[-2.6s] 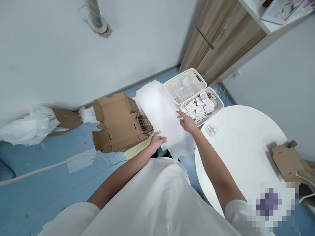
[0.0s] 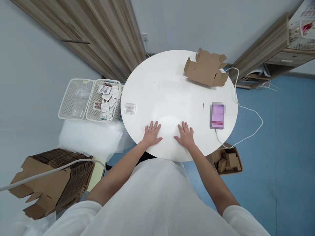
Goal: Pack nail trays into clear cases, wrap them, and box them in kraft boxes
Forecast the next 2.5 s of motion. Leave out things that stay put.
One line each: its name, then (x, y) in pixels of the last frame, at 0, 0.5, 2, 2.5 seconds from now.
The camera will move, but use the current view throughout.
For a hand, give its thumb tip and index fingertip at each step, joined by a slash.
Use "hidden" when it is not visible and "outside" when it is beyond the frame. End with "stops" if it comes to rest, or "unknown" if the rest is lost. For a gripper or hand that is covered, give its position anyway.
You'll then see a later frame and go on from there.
clear case with nail tray: (130, 109) (130, 109) (170, 134) (169, 134)
right hand: (175, 136)/(178, 126) (169, 131)/(173, 122) (177, 146)/(173, 138) (169, 154)/(169, 148)

